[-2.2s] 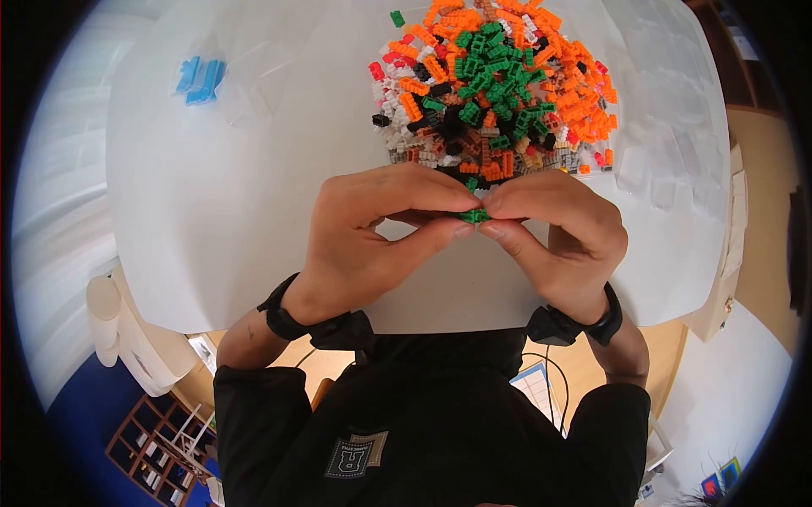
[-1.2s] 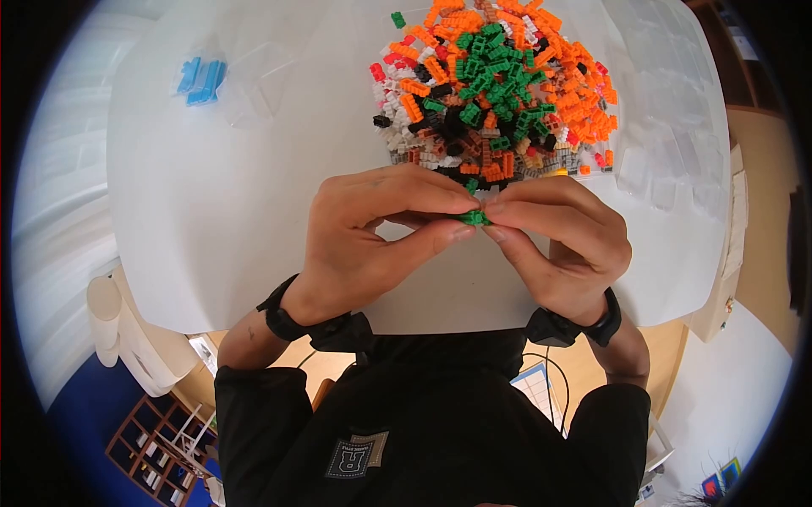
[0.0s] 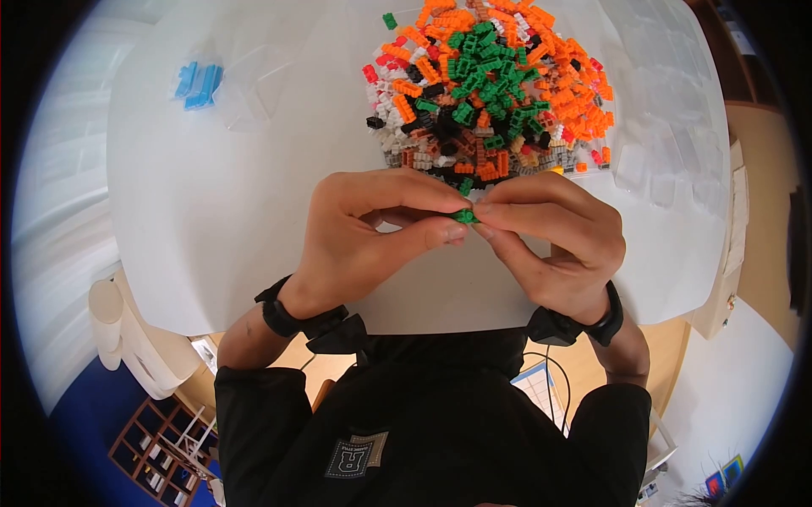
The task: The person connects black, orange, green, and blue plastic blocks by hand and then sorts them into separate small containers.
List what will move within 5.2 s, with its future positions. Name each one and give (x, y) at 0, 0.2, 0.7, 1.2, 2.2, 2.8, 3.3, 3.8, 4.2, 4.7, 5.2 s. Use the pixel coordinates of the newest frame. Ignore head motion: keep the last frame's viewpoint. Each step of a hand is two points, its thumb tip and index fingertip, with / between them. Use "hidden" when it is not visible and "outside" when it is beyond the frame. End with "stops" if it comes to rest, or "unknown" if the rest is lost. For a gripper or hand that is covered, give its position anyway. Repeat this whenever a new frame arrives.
small green block: (461, 215) (459, 215) (458, 217) (460, 217) (460, 213) (458, 213) (461, 207) (455, 213) (467, 238) (457, 231) (453, 223)
small green block: (471, 217) (470, 216) (469, 213) (474, 218) (470, 213) (466, 214) (471, 215) (461, 222) (473, 238) (513, 124) hidden
left hand: (452, 232)/(461, 206) (452, 231)/(460, 203) (449, 232)/(457, 203) (449, 236)/(458, 204) (448, 229)/(457, 201) (447, 228)/(455, 203) (450, 221)/(455, 197) (444, 224)/(452, 205) (446, 239)/(451, 221) (443, 241)/(455, 230) (443, 235)/(451, 213)
right hand: (488, 218)/(488, 209) (488, 217)/(489, 206) (487, 215)/(490, 202) (487, 221)/(491, 210) (491, 219)/(492, 210) (489, 217)/(488, 212) (488, 216)/(485, 204) (482, 222)/(474, 214) (472, 241)/(462, 217) (521, 173)/(537, 111) (471, 228)/(461, 204)

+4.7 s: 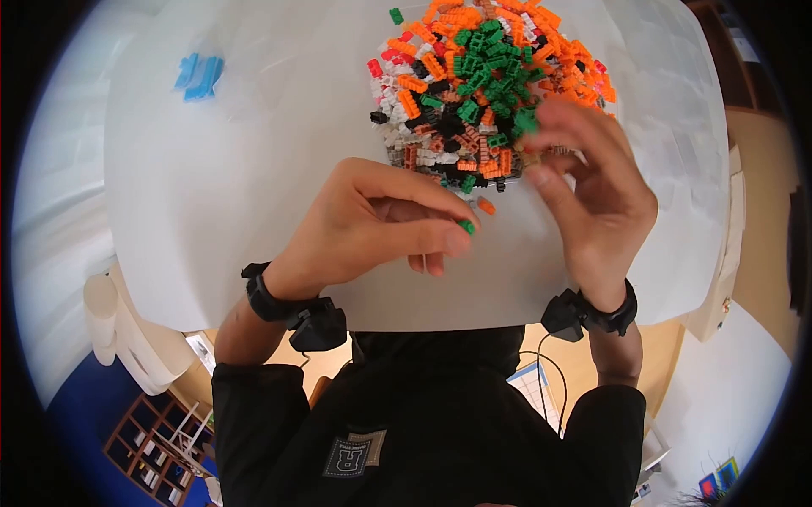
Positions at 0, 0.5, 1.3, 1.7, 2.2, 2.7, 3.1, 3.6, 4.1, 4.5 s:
small green block: hidden (471, 219) (487, 213) (482, 218) (482, 217) (481, 217) (481, 217) (475, 216) (482, 212) (478, 218)
left hand: (453, 237)/(464, 226) (452, 231)/(461, 209) (454, 230)/(461, 200) stops
right hand: (531, 171)/(551, 110) (480, 225)/(473, 200) (487, 219)/(496, 197) (485, 222)/(490, 204) unknown

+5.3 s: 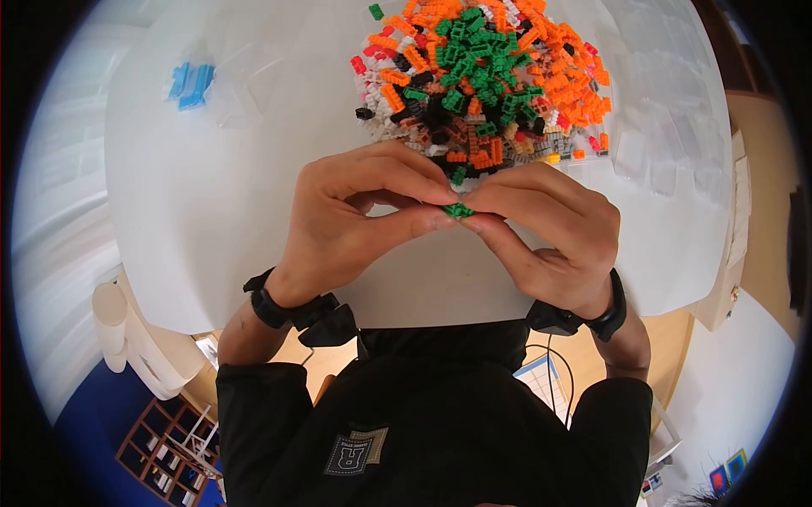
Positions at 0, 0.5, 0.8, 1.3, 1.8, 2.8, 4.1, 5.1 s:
right hand: (476, 217)/(482, 202) (478, 217)/(481, 202) (477, 218)/(484, 203) (478, 216)/(481, 199) (481, 215)/(481, 202) (480, 205)/(482, 190) (473, 190)/(448, 180) (478, 192)/(455, 201)

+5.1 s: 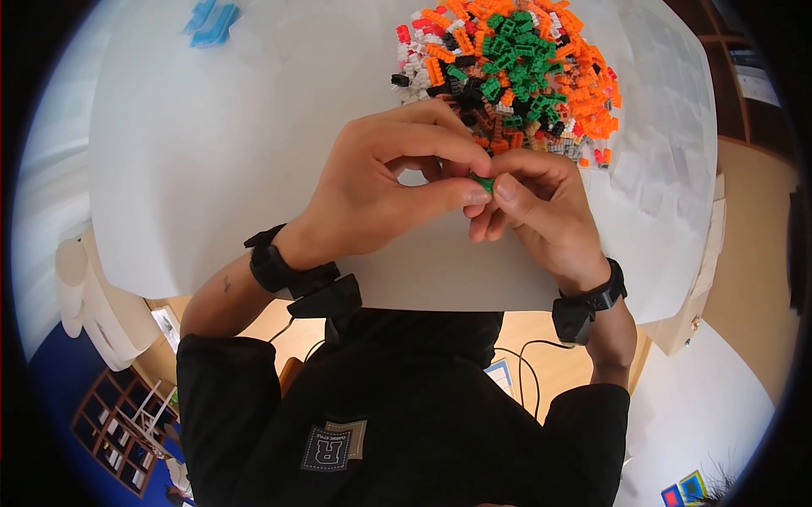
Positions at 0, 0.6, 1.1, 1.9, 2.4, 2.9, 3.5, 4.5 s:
small green block: (482, 184) (483, 184) (489, 220) (479, 199) (481, 186) (477, 181) (484, 176) (481, 175)
small green block: (488, 186) (494, 191) (495, 220) (484, 202) (503, 193) (489, 191) (490, 180) (487, 180)
left hand: (465, 196)/(479, 173) (463, 198)/(481, 166) (468, 216)/(479, 199) (463, 209)/(466, 195) (467, 206)/(483, 178) (461, 199)/(479, 167) (467, 184)/(482, 164) (464, 180)/(473, 165)
right hand: (502, 180)/(472, 186) (514, 190)/(515, 146) (489, 218)/(491, 198) (487, 210)/(487, 185) (506, 197)/(515, 181) (497, 193)/(505, 181) (504, 188)/(507, 172) (507, 185)/(503, 171)

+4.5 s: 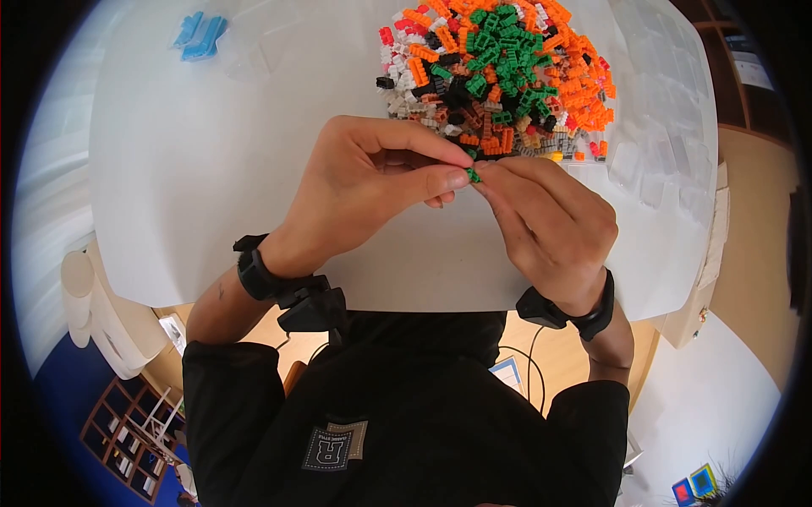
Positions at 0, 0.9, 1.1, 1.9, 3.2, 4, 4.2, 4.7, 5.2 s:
small green block: (471, 174) (470, 174) (470, 174) (476, 168) (382, 204) (453, 182) (456, 180) (462, 175) (444, 148)
small green block: (477, 179) (476, 179) (475, 178) (484, 167) hidden (467, 185) (470, 185) (476, 180) (489, 166)
right hand: (499, 182)/(493, 169) (504, 195)/(493, 167) (500, 191)/(490, 168) (490, 186)/(498, 158) (508, 151)/(505, 126) (470, 196)/(472, 169) (470, 201)/(474, 176) (475, 195)/(476, 167) (485, 182)/(490, 147)

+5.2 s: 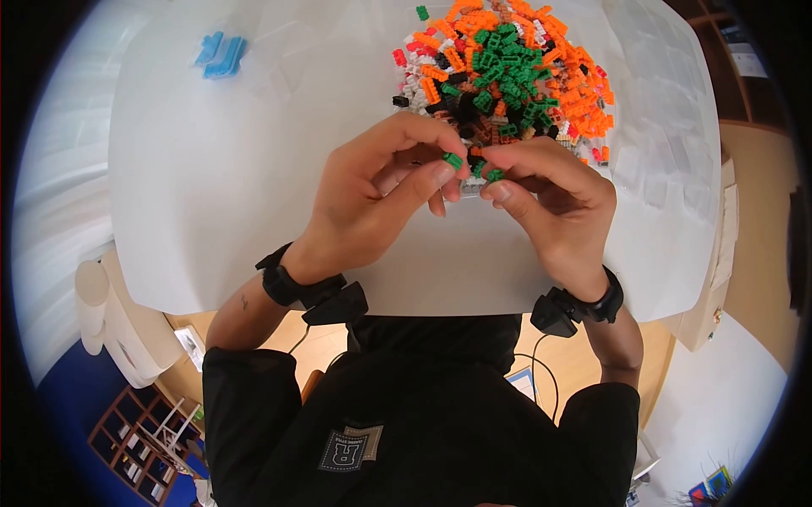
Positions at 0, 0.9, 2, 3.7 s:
small green block: (453, 160) (475, 186) stops
small green block: (495, 175) (495, 184) (492, 190) (491, 192)
left hand: (444, 172)/(457, 150) (457, 198)/(469, 173) stops
right hand: (492, 190)/(494, 157) (493, 195)/(497, 168) (491, 198)/(497, 172) (491, 195)/(498, 175)

